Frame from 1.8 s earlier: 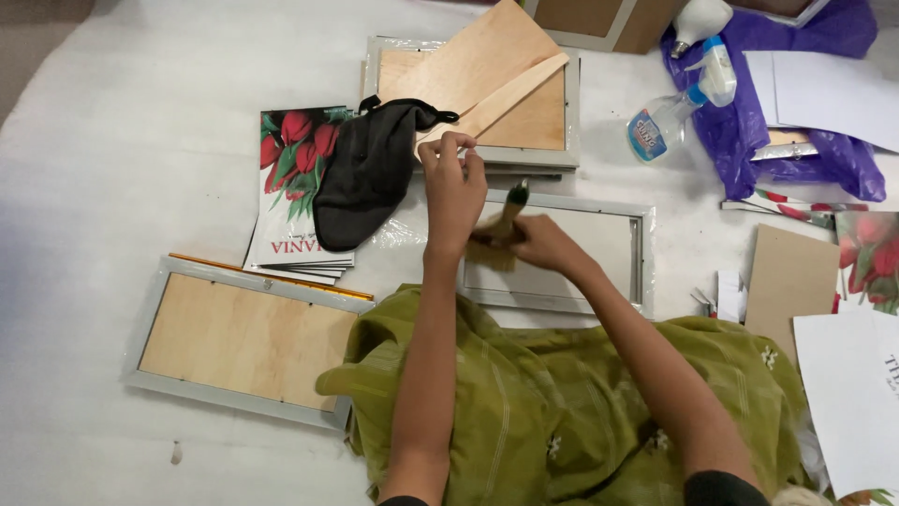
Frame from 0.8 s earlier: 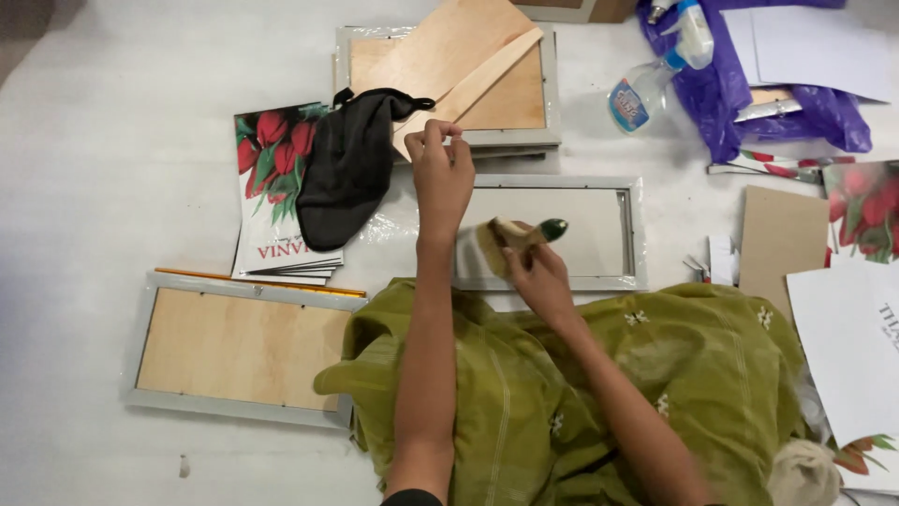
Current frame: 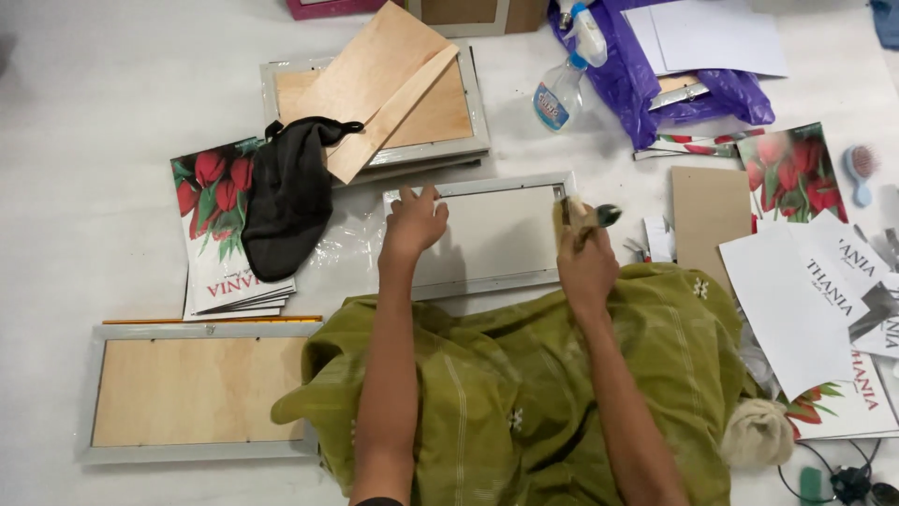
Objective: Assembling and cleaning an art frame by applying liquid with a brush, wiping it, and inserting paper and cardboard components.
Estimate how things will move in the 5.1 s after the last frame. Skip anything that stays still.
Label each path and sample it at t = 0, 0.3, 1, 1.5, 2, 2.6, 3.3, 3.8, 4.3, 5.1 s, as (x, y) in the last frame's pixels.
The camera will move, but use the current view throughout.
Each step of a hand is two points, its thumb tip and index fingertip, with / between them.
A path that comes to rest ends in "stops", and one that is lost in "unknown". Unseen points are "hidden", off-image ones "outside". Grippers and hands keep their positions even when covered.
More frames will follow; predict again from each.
wooden paintbrush with green-tipped handle: (582, 219) (546, 220) (562, 178) (595, 162) (607, 246) (576, 204) (490, 164) (469, 188) (483, 225) (514, 195)
left hand: (444, 208)/(436, 203) (465, 243)/(462, 233) (468, 249)/(461, 236) (470, 249)/(460, 237) (470, 250)/(459, 237) (467, 249)/(458, 237) (470, 257)/(452, 249) (474, 264)/(453, 276) (479, 257)/(455, 265) (470, 243)/(444, 202)
right hand: (556, 230)/(563, 241) (531, 227)/(542, 234) (568, 181)/(555, 159) (578, 178)/(584, 165) (578, 254)/(595, 229) (561, 215)/(558, 188) (498, 184)/(488, 173) (494, 199)/(466, 181) (491, 238)/(492, 235) (519, 214)/(511, 187)

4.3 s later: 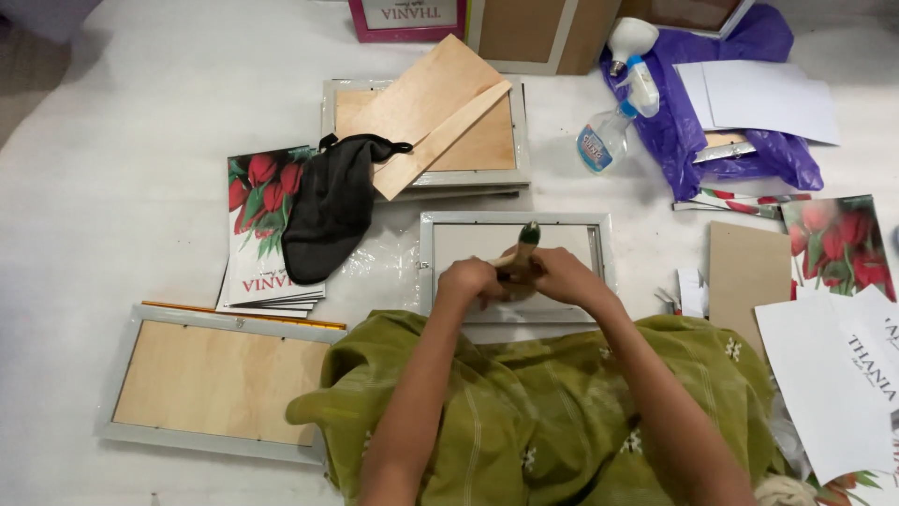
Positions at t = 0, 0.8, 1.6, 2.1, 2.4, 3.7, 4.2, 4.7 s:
wooden paintbrush with green-tipped handle: (518, 261) (552, 236) (570, 228) (548, 234) (549, 235) (514, 265) (526, 269) (545, 274)
left hand: (508, 291)/(482, 296) (501, 276)/(480, 232) (489, 282)/(477, 230) (486, 287)/(478, 231) (488, 286)/(480, 230) (456, 258)/(463, 248) (448, 257)/(454, 251) (446, 257)/(454, 249)
right hand: (524, 275)/(526, 272) (554, 255)/(550, 228) (552, 240)/(559, 247) (530, 242)/(541, 252) (538, 249)/(542, 240) (521, 288)/(513, 274) (540, 285)/(533, 279) (556, 294)/(556, 290)

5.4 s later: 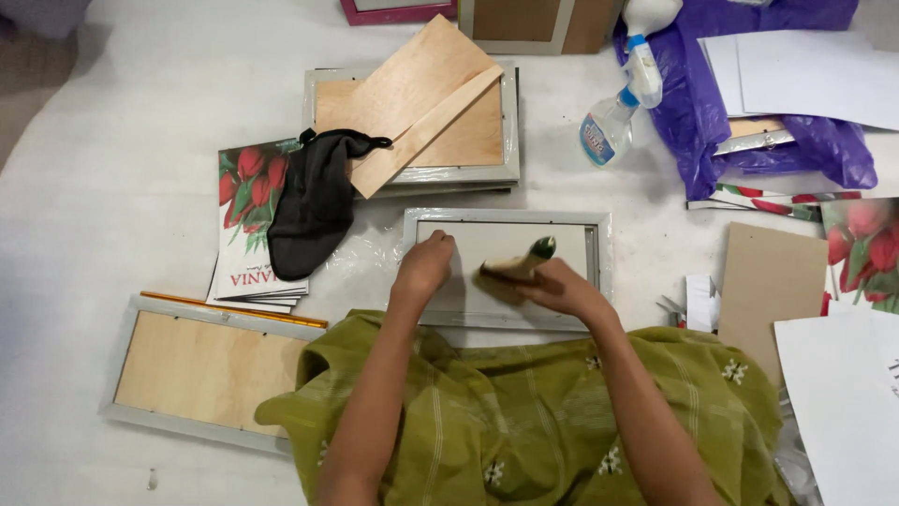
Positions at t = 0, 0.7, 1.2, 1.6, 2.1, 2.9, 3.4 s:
wooden paintbrush with green-tipped handle: (515, 270) (542, 245) (556, 232) (511, 267) (540, 238) (524, 256) (588, 237)
left hand: (436, 259)/(445, 249) (436, 258)/(449, 251) (439, 258)/(449, 249) (465, 268)/(456, 233) (473, 280)/(453, 267) (464, 280)/(447, 262) (465, 273)/(449, 262)
right hand: (508, 285)/(534, 294) (536, 266)/(534, 248) (543, 253)/(560, 253) (504, 292)/(515, 288) (515, 258)/(528, 248) (507, 273)/(531, 284) (550, 252)/(551, 217)

